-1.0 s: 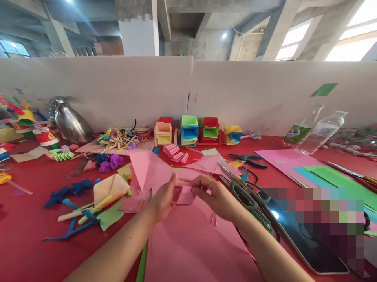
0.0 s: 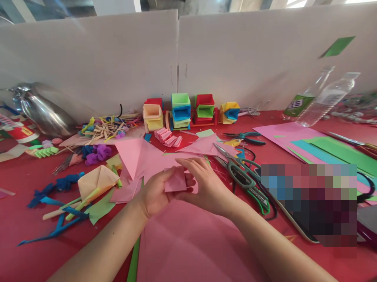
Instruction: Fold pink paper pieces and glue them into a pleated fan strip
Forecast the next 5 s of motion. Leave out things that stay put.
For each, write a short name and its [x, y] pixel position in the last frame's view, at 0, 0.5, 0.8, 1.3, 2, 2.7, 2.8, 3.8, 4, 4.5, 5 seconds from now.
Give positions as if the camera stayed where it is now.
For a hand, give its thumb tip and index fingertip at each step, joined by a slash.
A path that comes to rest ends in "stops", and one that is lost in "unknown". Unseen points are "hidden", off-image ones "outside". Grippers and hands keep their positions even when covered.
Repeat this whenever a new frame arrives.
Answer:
folded pink paper piece: [176, 181] [177, 181] [175, 175] [175, 177] [179, 183] [179, 163] [179, 163] [181, 176] [189, 187] [165, 165] [166, 171]
left hand: [177, 167]/[187, 168] [182, 168]/[188, 169] [181, 166]/[189, 167] [185, 169]/[196, 176] [193, 183]/[197, 179] [177, 164]/[186, 166] [177, 163]/[185, 166] [194, 192]/[177, 147] [189, 195]/[202, 172] [172, 162]/[176, 161] [170, 164]/[174, 159]
right hand: [178, 193]/[176, 161] [180, 190]/[175, 162] [178, 185]/[173, 160] [179, 186]/[172, 169] [186, 178]/[183, 184] [188, 171]/[185, 165] [189, 169]/[187, 162] [191, 175]/[189, 159] [192, 182]/[187, 163] [194, 161]/[194, 154] [187, 144]/[183, 141]

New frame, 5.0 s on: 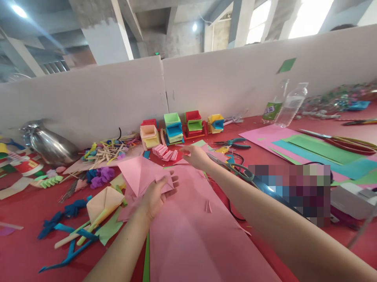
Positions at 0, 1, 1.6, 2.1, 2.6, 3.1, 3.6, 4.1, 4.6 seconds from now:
folded pink paper piece: [166, 183] [164, 180] [163, 179] [159, 179] [158, 178] [156, 180] [174, 191] [172, 186] [160, 180]
folded pink paper piece: hidden hidden hidden hidden hidden [173, 175] [179, 179] [186, 184] [186, 184]
pink pleated paper fan strip: [166, 154] [159, 151] [154, 153] [170, 155] [158, 152] [178, 153] stops
green-handled scissors: [227, 171] [227, 171] [227, 171] [227, 171] [227, 171] [227, 171] [227, 171] [224, 167] [212, 161]
left hand: [169, 176]/[171, 171] [168, 172]/[170, 169] [166, 171]/[169, 168] [159, 170]/[162, 168] [146, 169]/[161, 169] [150, 169]/[161, 167] [171, 175]/[183, 176] [171, 175]/[179, 176] [152, 169]/[166, 167]
right hand: [182, 156]/[178, 154] [162, 152]/[161, 149] [155, 157]/[155, 153] [171, 155]/[169, 150] [153, 154]/[152, 153] [178, 176]/[177, 172] [181, 185]/[172, 179] [237, 174]/[232, 168] [214, 166]/[216, 163]

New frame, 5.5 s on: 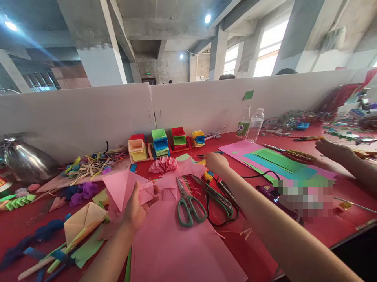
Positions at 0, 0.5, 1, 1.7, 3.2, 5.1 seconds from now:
folded pink paper piece: [146, 192] [147, 193] [147, 192] [148, 193] [168, 193] hidden
yellow hot glue gun: [203, 163] [204, 164] [212, 151] [196, 157] [186, 184] hidden
green and black utility knife: [221, 201] [221, 201] [223, 198] [207, 217] [210, 201] [210, 201]
left hand: [140, 182]/[152, 182] [142, 182]/[154, 182] [142, 182]/[154, 182] [144, 183]/[154, 182] [168, 199]/[166, 183] [183, 205]/[183, 209]
right hand: [202, 165]/[204, 161] [203, 172]/[204, 169] [210, 155]/[212, 152] [186, 168]/[185, 166] [172, 195]/[176, 193] unknown

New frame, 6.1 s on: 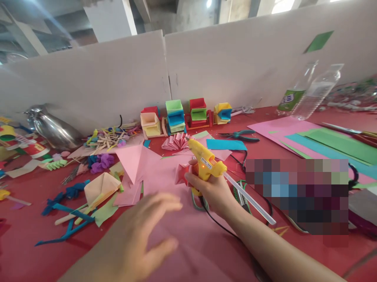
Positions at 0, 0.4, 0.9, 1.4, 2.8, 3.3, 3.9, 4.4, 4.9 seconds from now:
folded pink paper piece: [183, 174] [184, 168] [168, 160] [171, 160] [166, 158] [156, 155] [164, 160] [171, 162] [171, 162]
folded pink paper piece: hidden hidden [180, 170] [180, 170] [180, 170] [180, 170] [180, 171] [182, 162] [177, 158]
yellow hot glue gun: [207, 161] [209, 159] [200, 168] [197, 178] hidden [211, 171] stops
left hand: [151, 248]/[152, 231] [184, 182]/[186, 183] [161, 164]/[162, 166] [162, 165]/[162, 169] [157, 162]/[156, 165] [150, 157]/[150, 160] [159, 163]/[159, 166] [166, 168]/[165, 171] [169, 169]/[168, 172]
right hand: [186, 173]/[190, 164] [189, 169]/[191, 163] [192, 180]/[191, 181] [189, 188]/[192, 197] unknown

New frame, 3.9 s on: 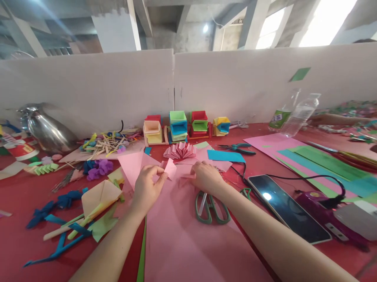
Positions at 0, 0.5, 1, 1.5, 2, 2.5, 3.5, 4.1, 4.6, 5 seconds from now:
folded pink paper piece: [170, 169] [178, 172] [179, 172] [179, 172] [174, 170] [175, 170] [176, 171] [171, 167] [173, 168] [178, 172]
folded pink paper piece: [187, 181] [193, 172] [190, 169] [189, 170] [185, 181] [176, 183] [170, 188] [173, 186] [176, 186] [176, 191]
left hand: [165, 172]/[165, 175] [173, 177]/[172, 180] [177, 179]/[176, 182] [177, 178]/[174, 179] [168, 171]/[167, 175] [172, 172]/[170, 176] [167, 172]/[166, 181] [162, 170]/[165, 173] [165, 171]/[167, 173] [171, 171]/[171, 177]
right hand: [191, 178]/[192, 177] [195, 177]/[194, 172] [194, 175]/[188, 175] [192, 180]/[187, 181] [192, 182]/[186, 183] [185, 184]/[181, 186] [179, 195]/[172, 195] [180, 184]/[177, 183] [182, 185]/[180, 175] [182, 187]/[182, 187]

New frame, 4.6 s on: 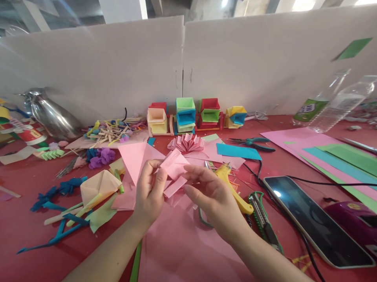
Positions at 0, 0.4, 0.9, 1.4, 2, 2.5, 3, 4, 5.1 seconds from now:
folded pink paper piece: [175, 164] [180, 168] [183, 176] [186, 175] [188, 176] [189, 176] [189, 178] stops
folded pink paper piece: [176, 187] [175, 194] [193, 192] [197, 194] [197, 197] [198, 196] [199, 196] [200, 198] [201, 198]
left hand: [165, 167]/[168, 169] [172, 168]/[172, 173] [175, 175]/[176, 178] [177, 181]/[180, 186] [179, 184]/[183, 188] [182, 186]/[186, 190] [182, 192]/[187, 193] [185, 195]/[193, 194] [186, 197]/[193, 196]
right hand: [184, 185]/[183, 172] [185, 187]/[184, 186] [202, 178]/[200, 180] [205, 178]/[204, 181] [207, 178]/[207, 182] [206, 177]/[208, 182] [205, 177]/[207, 181] [207, 179]/[201, 180] [207, 178]/[202, 181]

